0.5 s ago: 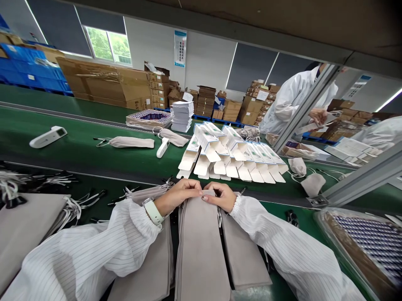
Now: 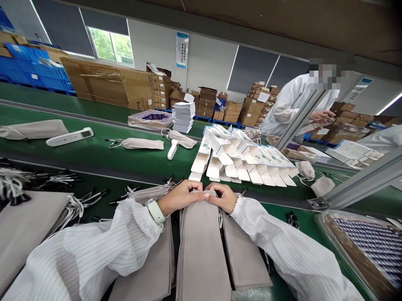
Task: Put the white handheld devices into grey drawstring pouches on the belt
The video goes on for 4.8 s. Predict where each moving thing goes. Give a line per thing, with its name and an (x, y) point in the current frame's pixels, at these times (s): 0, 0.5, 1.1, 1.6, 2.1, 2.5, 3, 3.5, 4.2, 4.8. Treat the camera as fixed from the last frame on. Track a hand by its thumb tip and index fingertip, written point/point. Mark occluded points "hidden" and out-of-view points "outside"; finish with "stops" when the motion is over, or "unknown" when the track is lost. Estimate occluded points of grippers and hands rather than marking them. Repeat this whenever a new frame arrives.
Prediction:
white handheld thermometer: (172, 149) (171, 149) (197, 135) (223, 156) (213, 175) (209, 179) hidden hidden hidden hidden
grey drawstring pouch: (202, 249) (183, 247) (180, 244) (207, 241) (216, 237) (197, 238) (191, 236) (206, 226) (230, 194) (248, 172)
grey drawstring pouch: hidden hidden hidden hidden hidden hidden hidden (218, 276) (218, 276) (200, 246)
left hand: (209, 194)/(198, 198) (212, 202)/(206, 205) (213, 207)/(206, 208) (208, 195)/(206, 201) (205, 182)/(201, 190) (203, 175)/(199, 182) (204, 172)/(199, 180) (212, 180)/(212, 198) (203, 194)/(205, 191) (200, 199)/(196, 200)
right hand: (205, 198)/(209, 198) (174, 161)/(175, 162) (200, 146)/(207, 138) (222, 157)/(233, 136) (215, 161)/(210, 169) (211, 160)/(198, 180) (208, 164)/(209, 189) (236, 149)/(226, 156) unknown

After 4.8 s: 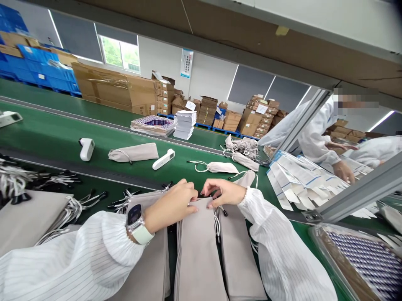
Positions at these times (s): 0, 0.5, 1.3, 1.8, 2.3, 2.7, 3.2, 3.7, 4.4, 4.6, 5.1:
white handheld thermometer: (163, 159) (163, 159) (195, 170) (216, 174) (199, 188) (206, 175) (227, 165) hidden hidden hidden hidden
grey drawstring pouch: (198, 251) (182, 260) (174, 257) (208, 256) (203, 255) (203, 258) (213, 255) hidden (233, 196) (249, 184) (286, 188)
left hand: (198, 206)/(194, 207) (211, 229)/(208, 225) (208, 217)/(208, 218) (211, 212)/(209, 218) (210, 208)/(209, 215) (209, 209)/(212, 214) (210, 199)/(213, 207) (202, 183)/(200, 186) (207, 188)/(208, 195) (203, 208)/(198, 212) (200, 211)/(197, 210)
right hand: (210, 213)/(205, 202) (200, 184)/(199, 183) (207, 167)/(210, 160) (226, 161)/(229, 154) (219, 188)/(216, 177) (220, 190)/(209, 172) (222, 174)/(228, 149) (208, 173)/(200, 192) (223, 173)/(223, 162) (255, 165)/(264, 163) (204, 181)/(202, 169)

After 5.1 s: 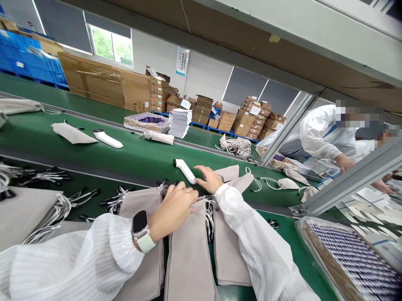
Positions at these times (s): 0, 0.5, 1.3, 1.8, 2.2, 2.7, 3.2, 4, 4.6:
white handheld thermometer: (185, 171) (203, 155) (201, 164) hidden hidden hidden hidden hidden hidden
grey drawstring pouch: (190, 253) (192, 242) (200, 222) (202, 217) (196, 195) (224, 176) (284, 187) stops
white handheld thermometer: (108, 140) (108, 140) (108, 140) (108, 140) (108, 140) (108, 140) (108, 140) (169, 154) (195, 158)
grey drawstring pouch: hidden hidden hidden hidden (193, 252) (193, 252) (191, 241) (177, 230) (184, 231)
left hand: (195, 207)/(192, 206) (202, 200)/(196, 208) (197, 179)/(195, 184) (198, 185)/(193, 196) (194, 171)/(197, 174) (197, 203)/(190, 212) (192, 211)/(186, 208) (180, 210)/(191, 209) (196, 204)/(194, 207)
right hand: (199, 178)/(197, 166) (202, 164)/(207, 153) (211, 150)/(203, 156) (221, 152)/(219, 158) (198, 173)/(194, 164) (215, 176)/(219, 168) (199, 215)/(198, 206) (172, 157)/(176, 148) (195, 146)/(201, 141)

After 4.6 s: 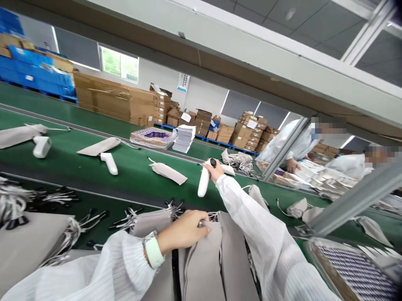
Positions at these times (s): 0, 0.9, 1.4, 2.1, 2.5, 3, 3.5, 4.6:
grey drawstring pouch: (204, 262) (204, 258) (213, 248) (253, 202) stops
white handheld thermometer: (109, 162) (109, 162) (109, 162) (109, 162) (109, 162) (109, 162) (109, 162) (218, 187)
grey drawstring pouch: hidden hidden (193, 275) (195, 265) (196, 245) (196, 241) (197, 270) (201, 251)
left hand: (211, 229)/(207, 232) (206, 200)/(203, 204) (211, 200)/(213, 213) (195, 227)/(196, 227) (185, 214)/(189, 212) (204, 212)/(200, 207) (220, 245)/(213, 250) (218, 225)/(218, 234)
right hand: (203, 164)/(208, 160) (216, 181)/(206, 199) (218, 187)/(210, 188) (213, 194)/(212, 192) (204, 217)/(198, 211) (203, 215)/(204, 207) (201, 188)/(198, 190) (220, 187)/(226, 176)

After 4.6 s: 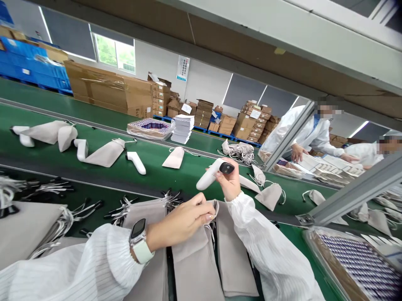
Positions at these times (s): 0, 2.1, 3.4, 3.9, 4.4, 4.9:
grey drawstring pouch: (193, 238) (232, 186) (274, 199) stops
white handheld thermometer: (136, 162) (136, 162) (219, 174) hidden hidden hidden
grey drawstring pouch: hidden (185, 277) hidden (224, 252) (207, 228) (232, 183)
grey drawstring pouch: hidden hidden hidden hidden (204, 287) (195, 270)
left hand: (211, 213)/(211, 222) (190, 234)/(194, 232) (208, 214)/(196, 217) (198, 191)/(196, 193) (203, 193)/(203, 201) (178, 224)/(190, 224)
right hand: (215, 175)/(222, 163) (236, 175)/(245, 169) (219, 179)/(224, 155) (212, 176)/(204, 181) (199, 190)/(195, 180) (222, 174)/(230, 164)

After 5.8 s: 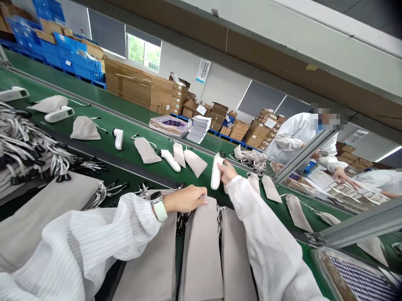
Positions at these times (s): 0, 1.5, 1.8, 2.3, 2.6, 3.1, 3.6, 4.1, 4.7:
grey drawstring pouch: (203, 249) (234, 188) (238, 185) hidden hidden hidden hidden hidden hidden
white handheld thermometer: (170, 160) (170, 160) (194, 167) (221, 175) (233, 188) hidden hidden hidden hidden
grey drawstring pouch: hidden (207, 252) (202, 259) (204, 258) (209, 234) (215, 228) (234, 190) (261, 189) (261, 189)
white handheld thermometer: (118, 138) (118, 138) (118, 138) (118, 138) (118, 138) (118, 138) (118, 138) (118, 138) (195, 169)
grey drawstring pouch: hidden hidden hidden hidden hidden hidden (198, 257) (220, 258) (209, 268)
left hand: (210, 200)/(204, 203) (196, 217)/(200, 218) (201, 216)/(205, 218) (215, 207)/(207, 212) (215, 187)/(210, 192) (213, 182)/(209, 195) (200, 207)/(202, 203) (193, 208)/(198, 212) (194, 218)/(200, 220)

